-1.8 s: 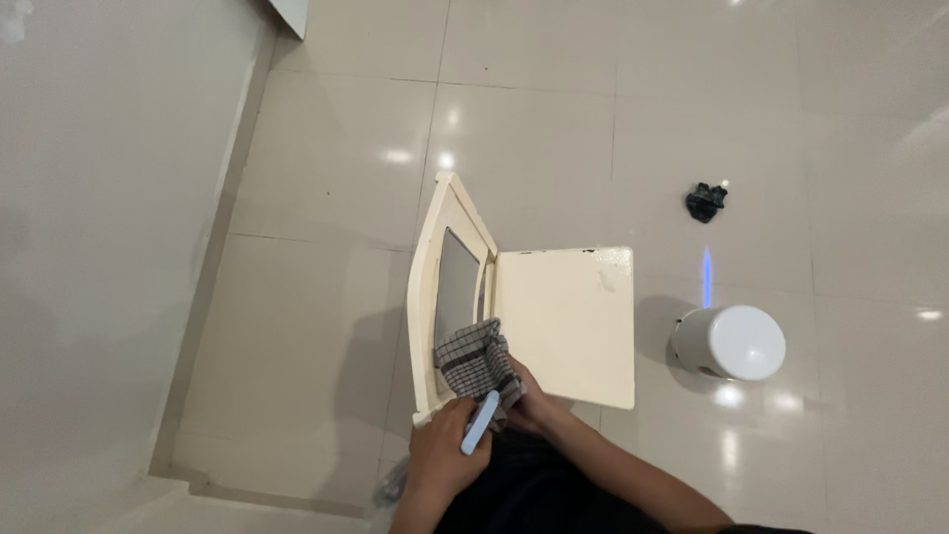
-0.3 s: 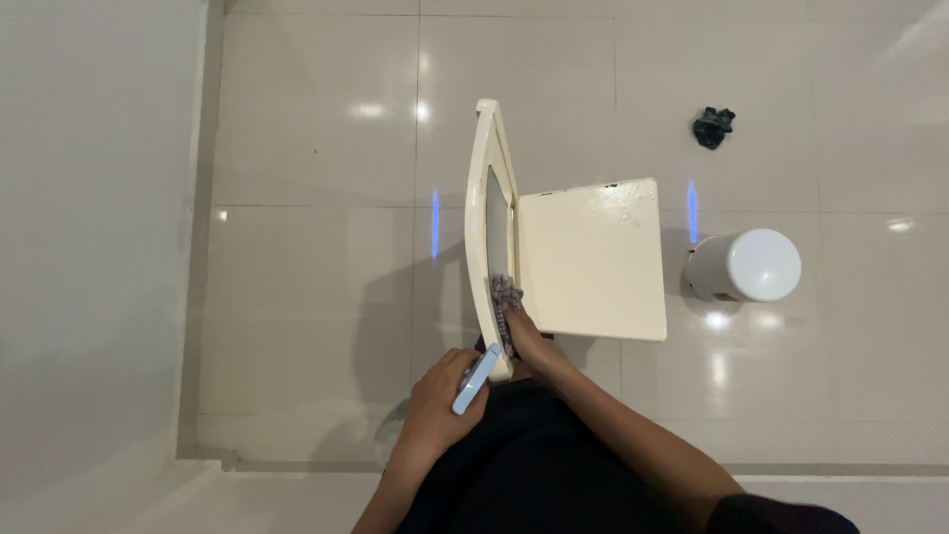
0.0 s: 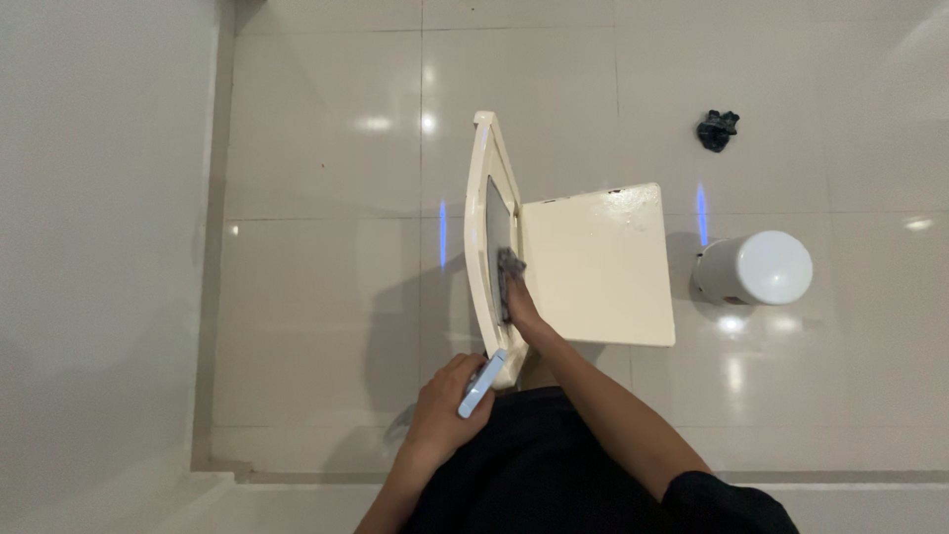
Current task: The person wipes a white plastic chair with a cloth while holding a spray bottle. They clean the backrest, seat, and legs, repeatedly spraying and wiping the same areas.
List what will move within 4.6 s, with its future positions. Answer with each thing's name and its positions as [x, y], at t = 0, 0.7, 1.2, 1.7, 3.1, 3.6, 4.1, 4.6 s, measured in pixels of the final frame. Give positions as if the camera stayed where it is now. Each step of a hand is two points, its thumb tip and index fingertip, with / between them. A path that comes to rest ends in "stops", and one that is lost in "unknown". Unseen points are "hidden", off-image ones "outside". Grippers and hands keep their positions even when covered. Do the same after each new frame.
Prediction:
grey checkered cloth: [509, 270] [501, 265] [506, 158] [505, 271] [500, 198] [505, 324] [518, 318] [533, 373]
clear spray bottle with blue head: [477, 389] [482, 386] [492, 369] [497, 358] [509, 400] [510, 406] [505, 401] [472, 439]
left hand: [491, 393]/[487, 366] [492, 388]/[490, 366] [506, 371]/[495, 345] [509, 355]/[502, 337] [517, 394]/[514, 368] [522, 403]/[516, 374] [511, 406]/[516, 371] [476, 443]/[486, 425]
right hand: [507, 273]/[502, 275] [498, 284]/[503, 259] [505, 169]/[512, 154] [511, 267]/[509, 258] [498, 200]/[497, 199] [505, 319]/[500, 326] [516, 324]/[522, 323] [558, 369]/[533, 363]

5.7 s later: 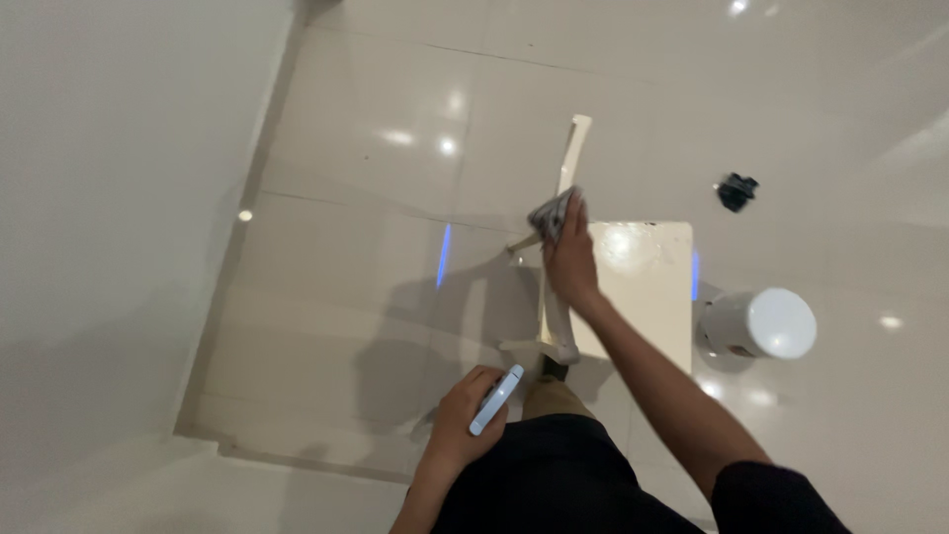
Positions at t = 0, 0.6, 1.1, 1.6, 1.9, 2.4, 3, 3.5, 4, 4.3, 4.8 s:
grey checkered cloth: [552, 215] [543, 187] [543, 325] [536, 190] [535, 224] [550, 312] [542, 246] [554, 326] [565, 215] [583, 157] [548, 307]
clear spray bottle with blue head: [492, 403] [494, 396] [514, 380] [491, 397] [494, 400] [503, 401] [522, 390] [545, 342] [527, 323] [473, 308] [438, 291]
left hand: [500, 403]/[506, 376] [503, 401]/[509, 371] [521, 387]/[528, 363] [499, 404]/[505, 376] [504, 405]/[510, 380] [510, 409]/[517, 383] [533, 394]/[534, 365] [558, 350]/[556, 326] [537, 326]/[538, 306] [482, 314]/[489, 293] [439, 301]/[466, 277]
right hand: [552, 240]/[581, 198] [543, 218]/[565, 171] [546, 363]/[565, 307] [532, 215]/[568, 175] [527, 253]/[563, 216] [551, 311]/[547, 333] [544, 257]/[541, 248] [559, 338]/[551, 330] [562, 227]/[575, 197] [576, 154]/[564, 160] [544, 306]/[542, 331]

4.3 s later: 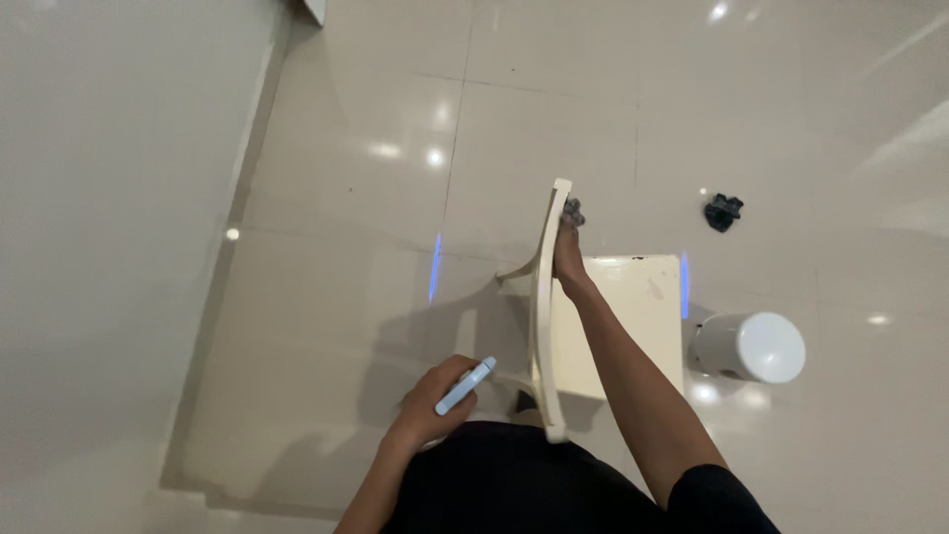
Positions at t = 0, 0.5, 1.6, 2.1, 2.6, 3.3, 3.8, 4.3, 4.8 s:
grey checkered cloth: [572, 214] [539, 362] [520, 353] [540, 356] [526, 325] [530, 326] [526, 276] [526, 358] [519, 304]
clear spray bottle with blue head: [463, 389] [428, 371] [463, 406] [501, 420] [496, 419] [486, 401] [459, 403] [468, 393] [469, 406]
left hand: [472, 395]/[479, 372] [429, 381]/[456, 357] [476, 409]/[490, 393] [514, 414]/[517, 402] [510, 423]/[511, 402] [495, 406]/[503, 384] [463, 412]/[476, 389] [470, 404]/[483, 383] [472, 415]/[484, 393]
right hand: [565, 213]/[554, 213] [535, 362]/[533, 384] [552, 348]/[521, 340] [548, 357]/[539, 347] [529, 327]/[516, 329] [530, 329]/[522, 325] [521, 283]/[521, 277] [524, 360]/[513, 358] [521, 315]/[513, 307]

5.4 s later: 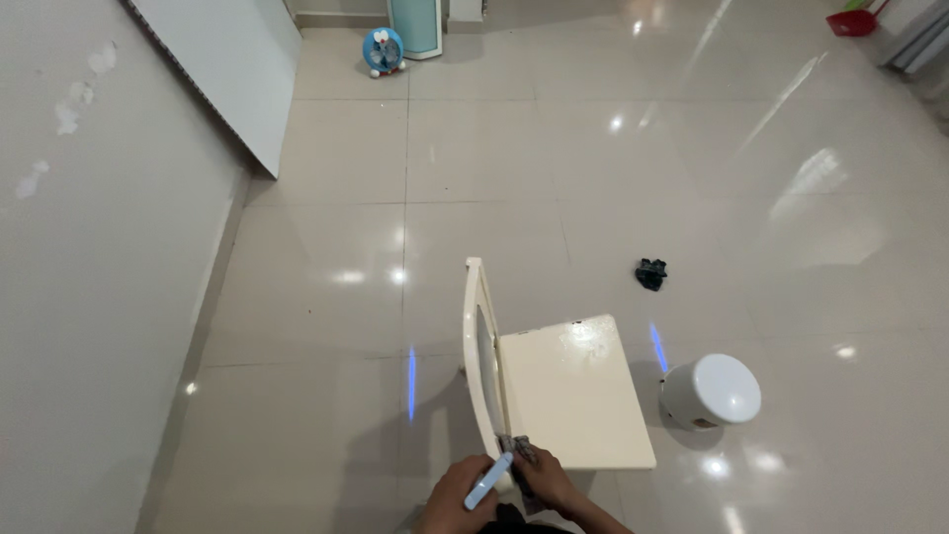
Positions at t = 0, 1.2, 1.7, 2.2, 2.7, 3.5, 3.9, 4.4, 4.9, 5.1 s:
grey checkered cloth: [520, 452] [537, 456] [476, 356] [483, 397] [471, 345] [467, 415] [455, 289] [471, 429] [430, 416] [440, 417]
clear spray bottle with blue head: [486, 484] [485, 521] [396, 486] [374, 462] [362, 418] [408, 349] [379, 315] [385, 304] [371, 311] [369, 311]
left hand: [492, 495]/[492, 465] [493, 528]/[494, 495] [403, 494]/[408, 467] [380, 467]/[388, 448] [370, 422]/[378, 402] [407, 359]/[422, 356] [378, 320]/[395, 321] [379, 312]/[404, 311] [362, 316]/[387, 318] [360, 316]/[381, 316]
right hand: [516, 454]/[514, 462] [540, 457]/[532, 460] [471, 377]/[495, 339] [481, 431]/[500, 387] [464, 365]/[494, 337] [465, 402]/[482, 383] [443, 312]/[470, 279] [467, 428]/[486, 425] [450, 430]/[451, 426] [451, 435]/[451, 422]

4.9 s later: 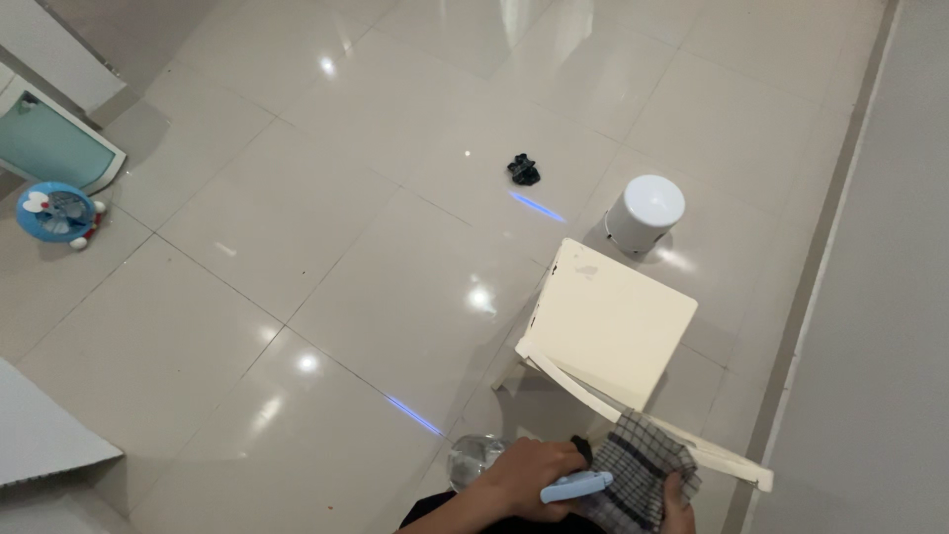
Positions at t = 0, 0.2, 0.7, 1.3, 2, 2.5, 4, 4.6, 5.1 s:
grey checkered cloth: [641, 467] [648, 458] [681, 440] [602, 394] [694, 481] [624, 443] [666, 505] [747, 503] [702, 410]
clear spray bottle with blue head: [560, 488] [561, 491] [530, 484] [526, 472] [519, 457] [501, 445] outside outside outside
left hand: [565, 505]/[577, 473] [566, 507]/[573, 480] [547, 489]/[552, 468] [538, 472]/[548, 451] [529, 456]/[547, 435] [511, 447]/[526, 429] outside/[674, 530] outside outside/[743, 525]
right hand: [682, 462]/[653, 450] [687, 463]/[652, 449] [662, 466]/[677, 423] [596, 412]/[601, 380] [700, 480]/[697, 482] [667, 421]/[636, 390] [694, 485]/[656, 485] [778, 477]/[737, 477] [718, 419]/[695, 427]

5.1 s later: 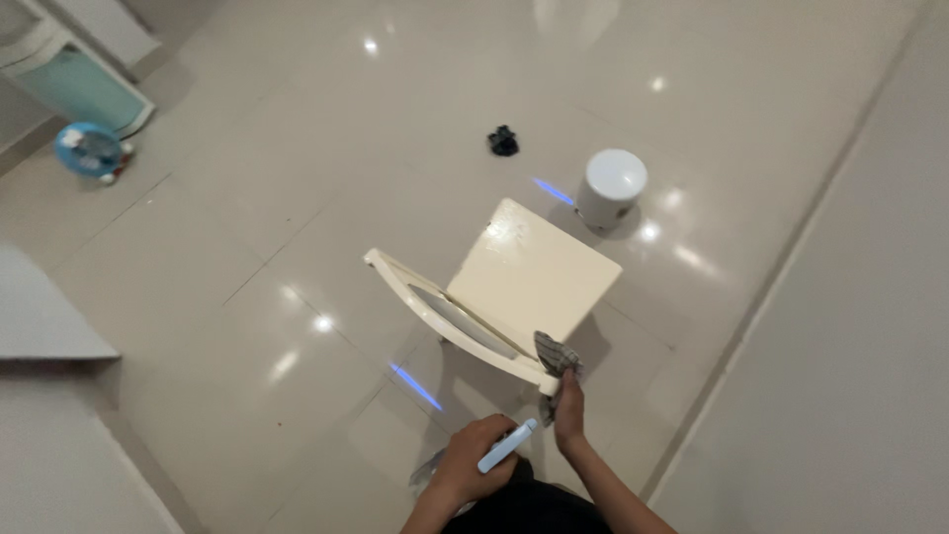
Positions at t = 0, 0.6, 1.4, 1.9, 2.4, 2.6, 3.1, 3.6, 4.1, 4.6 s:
grey checkered cloth: [556, 359] [553, 386] [533, 340] [526, 331] [537, 341] [522, 327] [554, 346] [579, 342] [523, 312] [493, 312]
clear spray bottle with blue head: [503, 449] [543, 426] [613, 449] [620, 463] [586, 411] [577, 409] [590, 451] [618, 401] [602, 395] [585, 410]
left hand: [510, 458]/[514, 436] [552, 427]/[546, 404] [625, 442]/[603, 416] [629, 453]/[618, 436] [600, 414]/[582, 398] [601, 420]/[578, 399] [599, 442]/[579, 421] [632, 405]/[614, 394] [609, 387]/[588, 374] [595, 405]/[575, 398]
right hand: [565, 367]/[549, 376] [570, 366]/[544, 375] [538, 321]/[513, 326] [526, 303]/[502, 310] [530, 300]/[509, 321] [527, 311]/[509, 317] [554, 328]/[539, 330] [601, 323]/[578, 336] [547, 320]/[530, 292] [496, 315]/[490, 323]

